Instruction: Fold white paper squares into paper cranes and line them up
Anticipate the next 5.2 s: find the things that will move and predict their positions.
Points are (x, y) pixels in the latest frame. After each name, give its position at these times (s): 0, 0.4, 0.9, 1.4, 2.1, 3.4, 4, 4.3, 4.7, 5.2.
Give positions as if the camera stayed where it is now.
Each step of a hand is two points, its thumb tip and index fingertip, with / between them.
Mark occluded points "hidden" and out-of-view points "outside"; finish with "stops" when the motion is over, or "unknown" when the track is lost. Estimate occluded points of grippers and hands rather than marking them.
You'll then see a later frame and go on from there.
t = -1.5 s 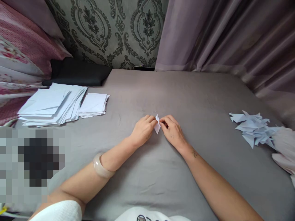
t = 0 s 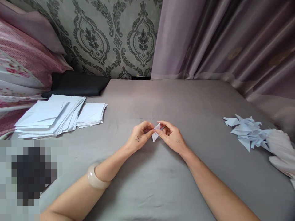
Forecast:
white folded paper crane: (156, 132) (154, 126) (152, 124) (155, 131) (154, 134) (155, 135) (154, 135) (154, 134) (155, 128) (157, 127)
left hand: (156, 130)/(153, 129) (157, 128)/(153, 123) (155, 126)/(155, 126) (152, 132)/(153, 134) (151, 133)/(152, 135) (151, 137)/(154, 137) (142, 138)/(151, 139) (150, 133)/(151, 133) (152, 128)/(150, 129) (155, 132)/(155, 129)
right hand: (157, 131)/(157, 124) (158, 128)/(159, 127) (157, 127)/(158, 126) (161, 133)/(156, 133) (159, 134)/(158, 136) (157, 133)/(153, 130) (163, 137)/(154, 132) (164, 135)/(154, 133) (165, 129)/(163, 126) (160, 129)/(159, 129)

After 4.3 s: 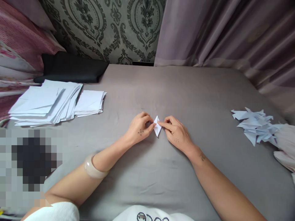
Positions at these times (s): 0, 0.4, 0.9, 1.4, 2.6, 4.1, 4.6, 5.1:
white folded paper crane: (157, 126) (158, 119) (161, 118) (159, 120) (157, 121) (157, 122) (156, 125) (158, 125)
left hand: (153, 124)/(154, 124) (156, 119)/(153, 120) (159, 124)/(159, 121) (159, 120)/(158, 119) (159, 119)/(156, 117) (157, 119)/(157, 121) (152, 123)/(155, 122) (155, 129)/(158, 125)
right hand: (167, 127)/(157, 124) (169, 121)/(167, 117) (165, 121)/(163, 121) (163, 120)/(160, 119) (158, 121)/(157, 118) (160, 119)/(158, 121) (160, 123)/(157, 123) (164, 128)/(159, 124)

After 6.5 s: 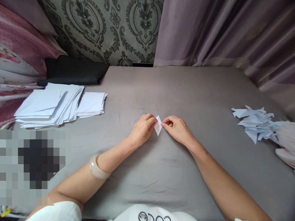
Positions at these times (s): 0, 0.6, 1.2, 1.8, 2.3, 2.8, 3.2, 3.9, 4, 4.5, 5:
white folded paper crane: (158, 125) (158, 125) (158, 125) (157, 126) (158, 127) (160, 118) (157, 119) (157, 121) stops
left hand: (154, 124)/(157, 123) (151, 131)/(154, 131) (149, 130)/(153, 130) (153, 125)/(154, 125) (155, 126)/(155, 121) (162, 122)/(158, 118) (159, 121)/(157, 120) (153, 122)/(154, 125) stops
right hand: (163, 124)/(163, 126) (168, 128)/(159, 126) (166, 131)/(156, 126) (165, 128)/(157, 124) (160, 126)/(161, 126) (161, 121)/(163, 115) (159, 121)/(159, 116) (165, 122)/(159, 122) (164, 124)/(158, 125) (161, 123)/(159, 126) (159, 123)/(160, 127)

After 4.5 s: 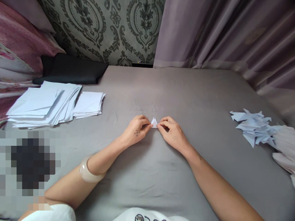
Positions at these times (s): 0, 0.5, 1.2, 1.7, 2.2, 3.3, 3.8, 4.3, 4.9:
left hand: (152, 125)/(151, 129) (152, 125)/(151, 128) (152, 126)/(149, 128) (152, 126)/(149, 128) (152, 126)/(154, 128) (146, 137)/(154, 132) (148, 129)/(150, 124) (150, 128)/(151, 119) (152, 128)/(153, 121)
right hand: (159, 126)/(157, 128) (158, 126)/(158, 129) (158, 126)/(158, 130) (157, 126)/(158, 130) (160, 127)/(155, 127) (161, 138)/(152, 131) (161, 132)/(157, 126) (156, 129)/(157, 125) (156, 129)/(157, 124)

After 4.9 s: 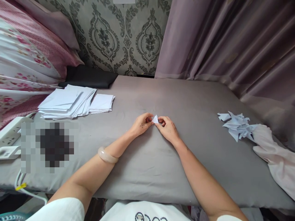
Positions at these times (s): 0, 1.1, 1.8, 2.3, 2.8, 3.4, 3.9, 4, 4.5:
left hand: (153, 122)/(154, 118) (153, 123)/(154, 123) (153, 121)/(154, 123) (154, 123)/(156, 119) (157, 121)/(158, 122) stops
right hand: (156, 123)/(157, 120) (157, 124)/(156, 124) (159, 124)/(157, 123) (163, 123)/(160, 121) (162, 123)/(159, 121) (159, 119)/(158, 122) (159, 120)/(158, 123) stops

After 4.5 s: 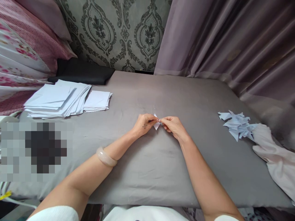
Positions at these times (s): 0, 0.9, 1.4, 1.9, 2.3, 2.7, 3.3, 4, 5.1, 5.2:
white folded paper crane: (157, 122) (152, 118) (155, 118) (155, 117) (154, 120) (154, 123) stops
left hand: (159, 121)/(160, 123) (153, 117)/(152, 114) (153, 120)/(151, 123) (149, 122)/(152, 121) (153, 122)/(153, 117) (154, 122)/(155, 121) (153, 122)/(154, 123) stops
right hand: (160, 121)/(162, 123) (161, 119)/(163, 122) (163, 119)/(163, 121) (156, 122)/(157, 120) (158, 121)/(155, 121) (159, 123)/(157, 122) (156, 121)/(156, 122) (155, 119)/(155, 123) (157, 121)/(160, 124) (157, 121)/(160, 124)

